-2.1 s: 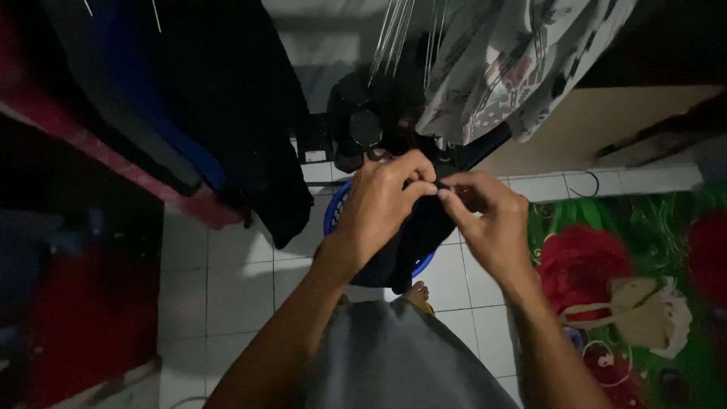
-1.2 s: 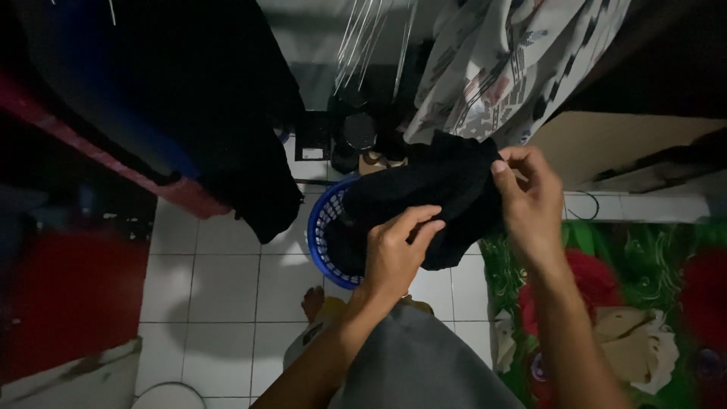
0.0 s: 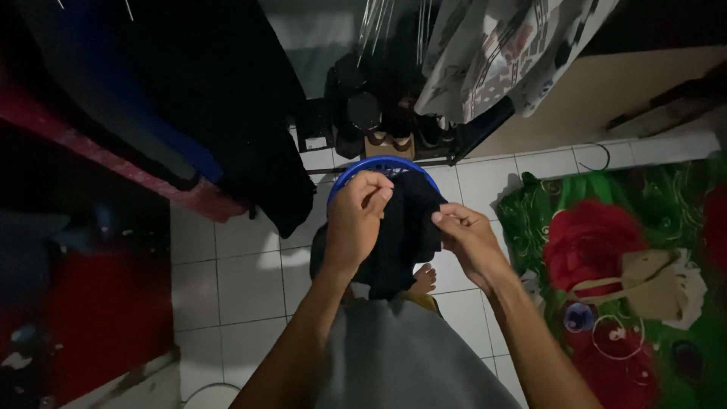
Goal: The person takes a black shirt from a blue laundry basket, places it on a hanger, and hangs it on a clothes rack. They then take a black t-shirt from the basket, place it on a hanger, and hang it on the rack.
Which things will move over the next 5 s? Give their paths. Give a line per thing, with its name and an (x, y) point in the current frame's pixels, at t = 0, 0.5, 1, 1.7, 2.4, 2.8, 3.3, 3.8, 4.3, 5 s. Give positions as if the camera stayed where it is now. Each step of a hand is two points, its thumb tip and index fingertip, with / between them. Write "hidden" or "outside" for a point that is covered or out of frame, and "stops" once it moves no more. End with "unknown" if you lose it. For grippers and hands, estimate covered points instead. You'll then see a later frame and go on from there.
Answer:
black shirt: (398, 236) (403, 267) (388, 283) (330, 229) (473, 184) (494, 180) (458, 189) (385, 221) (357, 242) (390, 213)
left hand: (387, 189)/(394, 187) (395, 241)/(399, 240) (383, 245)/(388, 240) (398, 195)/(399, 190) (466, 155)/(463, 144) (493, 156)/(488, 137) (454, 156)/(460, 144) (400, 163)/(399, 145) (379, 167)/(385, 150) (388, 144)/(383, 120)
right hand: (431, 216)/(430, 215) (412, 247)/(416, 237) (395, 248)/(401, 234) (409, 194)/(407, 183) (474, 154)/(470, 141) (499, 148)/(500, 134) (464, 153)/(467, 136) (402, 158)/(398, 152) (387, 152)/(387, 146) (425, 128)/(426, 120)

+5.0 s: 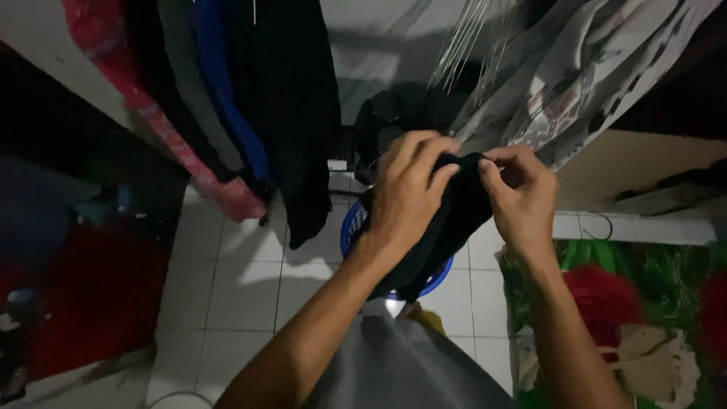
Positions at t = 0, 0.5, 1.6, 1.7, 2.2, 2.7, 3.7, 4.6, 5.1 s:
black shirt: (441, 229) (452, 191) (489, 185) (491, 183) (462, 202) (425, 233) (441, 241) (454, 242) (455, 240)
left hand: (453, 166)/(454, 145) (456, 213)/(458, 205) (470, 187)/(485, 165) (471, 178)/(487, 163) (473, 173)/(480, 159) (443, 169)/(444, 158) (440, 205)/(444, 200) (459, 206)/(456, 199) (468, 204)/(471, 191)
right hand: (484, 160)/(485, 153) (487, 152)/(490, 148) (521, 126)/(520, 128) (521, 127)/(520, 128) (485, 153)/(479, 154) (444, 220)/(443, 217) (454, 218)/(454, 210) (467, 209)/(461, 199) (468, 202)/(461, 191)

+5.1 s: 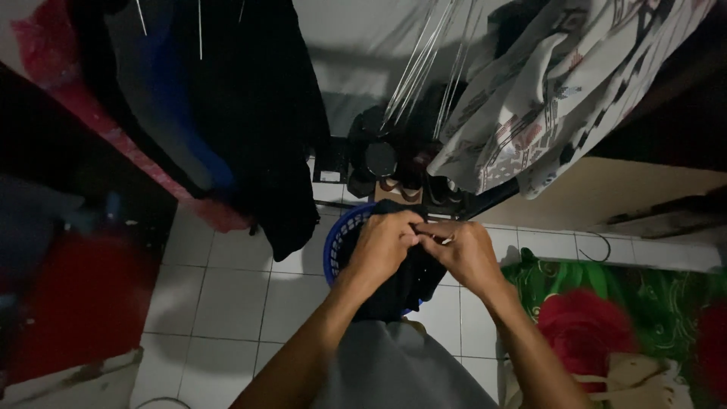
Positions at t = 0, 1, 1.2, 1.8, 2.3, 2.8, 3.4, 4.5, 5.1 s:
black shirt: (407, 273) (394, 274) (373, 280) (350, 290) (372, 287) (384, 300) (386, 311) (376, 301) (371, 298)
left hand: (420, 236)/(426, 222) (400, 232)/(405, 231) (386, 233)/(387, 230) (368, 249)/(371, 242) (379, 259)/(388, 254) (391, 271)/(398, 265) (402, 285)/(404, 276) (389, 269)/(390, 259) (386, 267)/(390, 258)
right hand: (421, 234)/(416, 222) (412, 237)/(410, 223) (395, 243)/(396, 229) (380, 253)/(378, 250) (391, 258)/(389, 262) (397, 277)/(403, 267) (409, 289)/(408, 280) (404, 270)/(399, 260) (394, 269)/(390, 254)

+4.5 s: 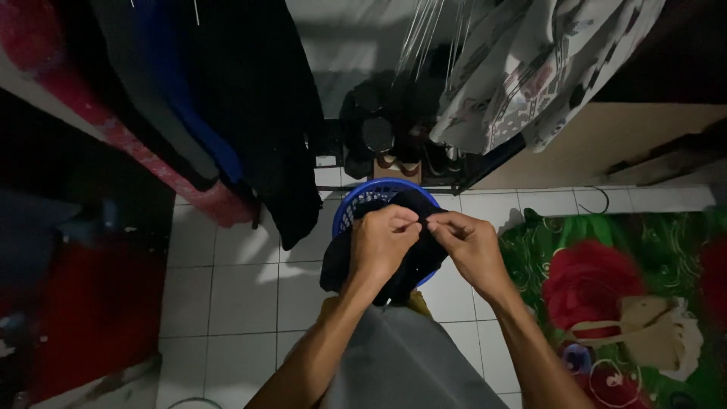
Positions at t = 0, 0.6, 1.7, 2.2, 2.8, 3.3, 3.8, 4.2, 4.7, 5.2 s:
black shirt: (407, 261) (403, 258) (396, 245) (400, 244) (408, 263) (404, 259) (405, 271) (410, 269) (427, 231) (483, 223)
left hand: (417, 227)/(416, 218) (414, 226)/(416, 217) (416, 197)/(416, 192) (409, 194)/(408, 189) (423, 206)/(424, 200) (419, 216)/(421, 212) (417, 216)/(425, 205) (422, 215)/(429, 206) (411, 195)/(413, 189) (448, 202)/(449, 196)
right hand: (431, 227)/(425, 219) (422, 226)/(417, 212) (418, 199)/(417, 190) (418, 194)/(416, 185) (432, 207)/(429, 199) (425, 221)/(420, 206) (436, 218)/(437, 212) (437, 213)/(438, 206) (460, 183)/(455, 183) (510, 167)/(507, 164)

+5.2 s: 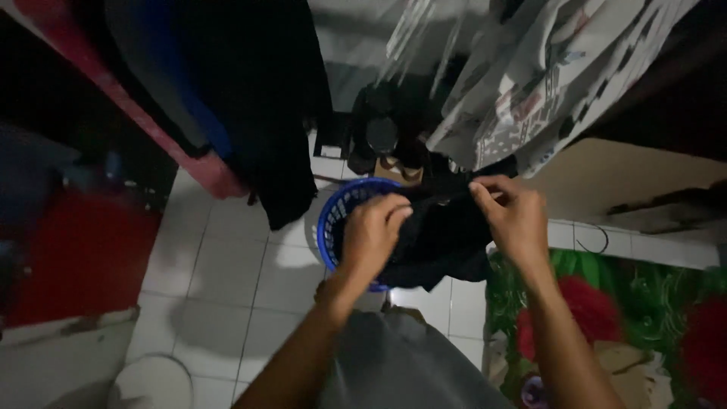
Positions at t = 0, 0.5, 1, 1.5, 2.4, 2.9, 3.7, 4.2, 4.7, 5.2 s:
black shirt: (437, 236) (442, 261) (432, 281) (406, 276) (359, 254) (364, 257) (339, 276) (302, 260) (353, 287) (371, 304)
left hand: (407, 209)/(410, 204) (450, 250)/(450, 237) (402, 247)/(394, 253) (346, 232)/(346, 231) (327, 209)/(322, 206) (357, 237)/(362, 228) (344, 243)/(352, 232) (348, 256)/(352, 224) (373, 252)/(385, 238) (397, 252)/(397, 243)
right hand: (473, 186)/(473, 183) (466, 219)/(465, 208) (447, 241)/(453, 238) (438, 236)/(441, 239) (414, 243)/(404, 232) (379, 238)/(382, 234) (352, 243)/(354, 233) (351, 230)/(360, 219) (378, 255)/(377, 240) (404, 247)/(403, 243)

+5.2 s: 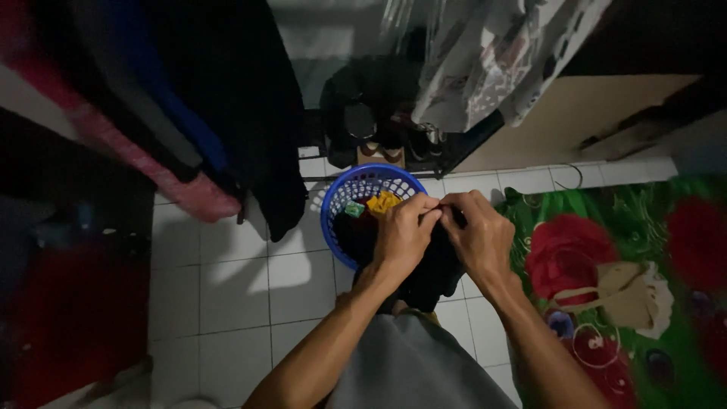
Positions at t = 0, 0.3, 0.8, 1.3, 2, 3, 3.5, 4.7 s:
black shirt: (427, 268) (409, 260) (363, 247) (382, 233) (438, 208) (449, 215) (444, 204) (428, 228)
left hand: (440, 213)/(436, 205) (421, 196)/(423, 185) (368, 182)/(372, 173) (370, 192)/(373, 189) (394, 188)/(408, 177) (429, 194)/(434, 185) (405, 192)/(410, 187) (429, 201)/(421, 199)
right hand: (443, 207)/(442, 203) (436, 189)/(434, 182) (381, 183)/(383, 172) (407, 181)/(405, 176) (471, 185)/(467, 173) (482, 179)/(470, 177) (473, 189)/(479, 197) (435, 200)/(429, 196)

